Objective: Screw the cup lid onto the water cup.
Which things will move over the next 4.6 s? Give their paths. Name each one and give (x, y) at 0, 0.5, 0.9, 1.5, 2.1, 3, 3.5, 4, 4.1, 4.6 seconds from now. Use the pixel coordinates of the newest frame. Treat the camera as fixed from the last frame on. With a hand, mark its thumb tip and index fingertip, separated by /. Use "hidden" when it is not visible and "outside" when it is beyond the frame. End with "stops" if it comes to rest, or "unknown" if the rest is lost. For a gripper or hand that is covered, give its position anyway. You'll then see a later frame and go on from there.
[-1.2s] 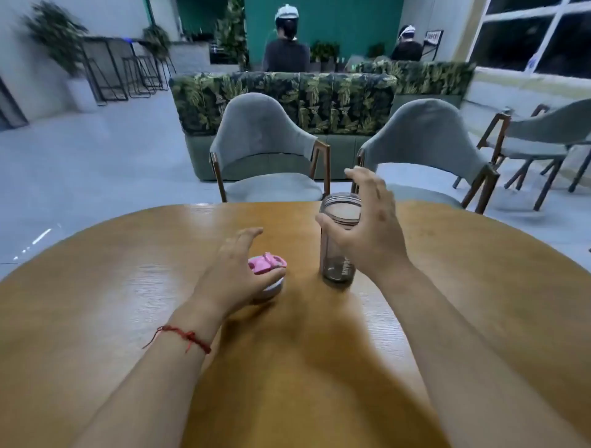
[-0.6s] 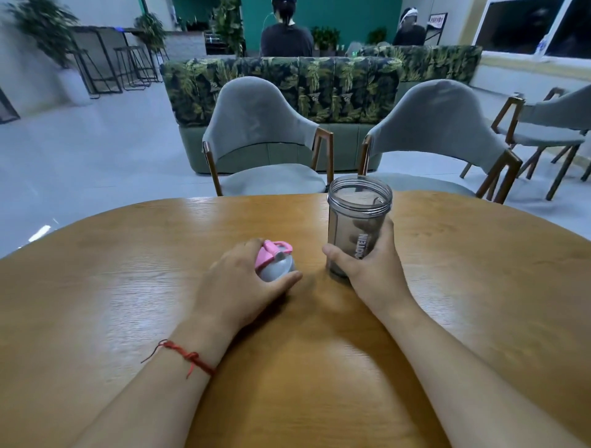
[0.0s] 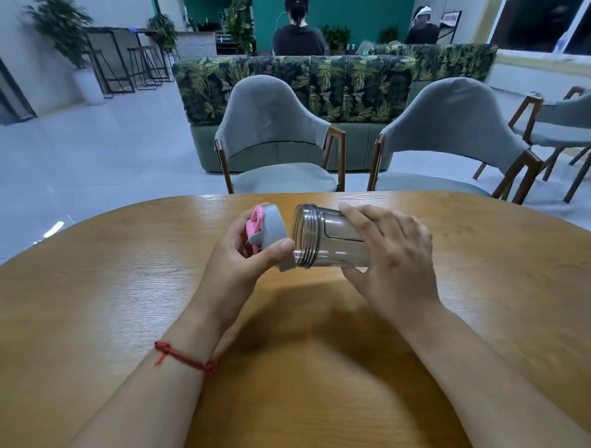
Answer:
transparent gray shaker cup: (346, 237) (343, 250) (342, 254) (338, 261) (324, 251) (333, 255) (325, 256) (332, 251) (324, 256) (335, 256)
gray cup lid with pink cap: (270, 236) (276, 250) (276, 254) (273, 262) (254, 252) (262, 257) (254, 260) (267, 252) (256, 265) (263, 254)
left hand: (288, 246)/(275, 217) (296, 256)/(286, 220) (295, 256)/(286, 224) (293, 260)/(291, 236) (273, 256)/(274, 223) (281, 263)/(276, 227) (268, 231)/(281, 242) (286, 239)/(282, 227) (274, 230)/(288, 246) (276, 232)/(279, 236)
right hand: (346, 265)/(352, 205) (342, 274)/(336, 214) (334, 278)/(332, 217) (335, 284)/(326, 223) (341, 286)/(345, 215) (366, 230)/(356, 241) (340, 266)/(350, 230) (362, 226)/(349, 224) (344, 258)/(348, 220) (359, 230)/(359, 236)

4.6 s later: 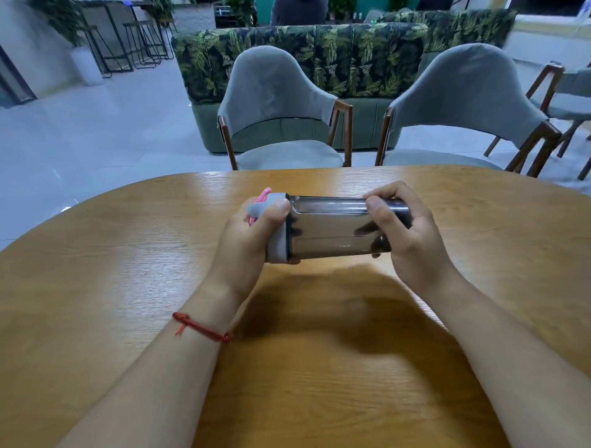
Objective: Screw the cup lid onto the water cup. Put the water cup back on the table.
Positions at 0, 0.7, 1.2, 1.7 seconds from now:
transparent gray shaker cup: (345, 226) (344, 224) (293, 218) (233, 208)
gray cup lid with pink cap: (272, 225) (274, 217) (270, 153) (224, 155)
left hand: (285, 202)/(287, 208) (297, 218)/(283, 190) (259, 169)/(274, 171) (197, 182)/(214, 172)
right hand: (370, 200)/(369, 206) (383, 186)/(371, 204) (298, 256)/(314, 201) (232, 240)/(251, 184)

